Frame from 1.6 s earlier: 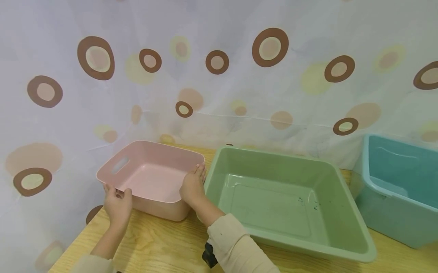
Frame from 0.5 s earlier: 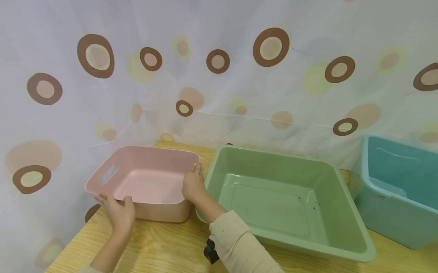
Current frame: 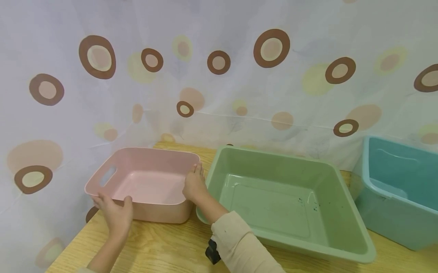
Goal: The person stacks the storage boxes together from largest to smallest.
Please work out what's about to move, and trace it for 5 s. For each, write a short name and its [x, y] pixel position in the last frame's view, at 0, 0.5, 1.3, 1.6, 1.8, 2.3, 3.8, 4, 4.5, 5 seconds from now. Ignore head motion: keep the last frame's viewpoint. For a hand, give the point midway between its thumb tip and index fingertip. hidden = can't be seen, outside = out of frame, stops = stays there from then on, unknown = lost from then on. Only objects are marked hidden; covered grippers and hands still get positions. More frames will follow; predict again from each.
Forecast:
pink storage box with handle slots: [146, 184] [146, 184] [147, 185] [147, 184] [147, 185] [148, 184] [143, 184] [140, 181] [140, 175] [143, 168]
left hand: [121, 192] [119, 178] [117, 164] [116, 164] [115, 165] [113, 167] [105, 167] [101, 162] [100, 156] [102, 148]
right hand: [199, 173] [199, 172] [199, 171] [199, 172] [199, 173] [199, 174] [200, 169] [200, 164] [203, 157] [209, 149]

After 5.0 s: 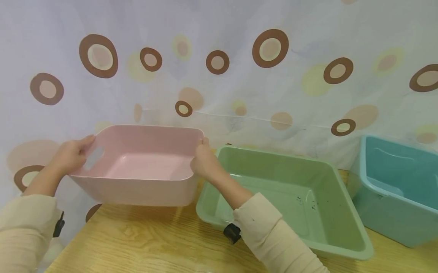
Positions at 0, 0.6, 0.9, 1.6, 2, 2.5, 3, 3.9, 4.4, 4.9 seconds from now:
pink storage box with handle slots: [140, 165] [151, 159] [160, 156] [178, 154] [191, 153] [205, 154] [216, 156] [244, 161] [258, 165] [267, 168]
left hand: [100, 144] [110, 137] [118, 133] [136, 129] [147, 129] [161, 129] [173, 129] [195, 131] [209, 134] [212, 146]
right hand: [206, 147] [219, 143] [227, 139] [242, 136] [256, 136] [269, 137] [280, 137] [304, 148] [319, 148] [329, 151]

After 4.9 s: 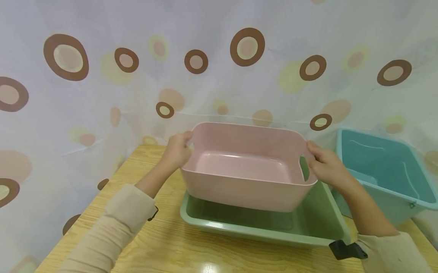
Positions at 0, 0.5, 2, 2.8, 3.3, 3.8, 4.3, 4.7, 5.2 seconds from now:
pink storage box with handle slots: [248, 166] [257, 170] [264, 187] stops
left hand: [193, 147] [204, 149] [216, 166] [216, 168] [217, 168] stops
right hand: [306, 147] [316, 152] [315, 171] [314, 174] [313, 175] [313, 176] [311, 177] [309, 179] [318, 180]

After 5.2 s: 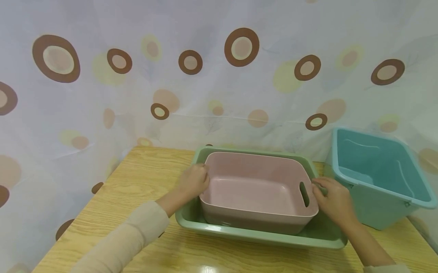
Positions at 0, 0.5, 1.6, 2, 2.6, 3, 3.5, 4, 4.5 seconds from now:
left hand: [212, 174] [221, 167] [261, 146] [280, 145] [309, 155] [320, 164] [335, 177] [352, 189] [353, 193]
right hand: [314, 181] [355, 187] [416, 194] [413, 191] [405, 188] [406, 188] [411, 188] [411, 189] [414, 190]

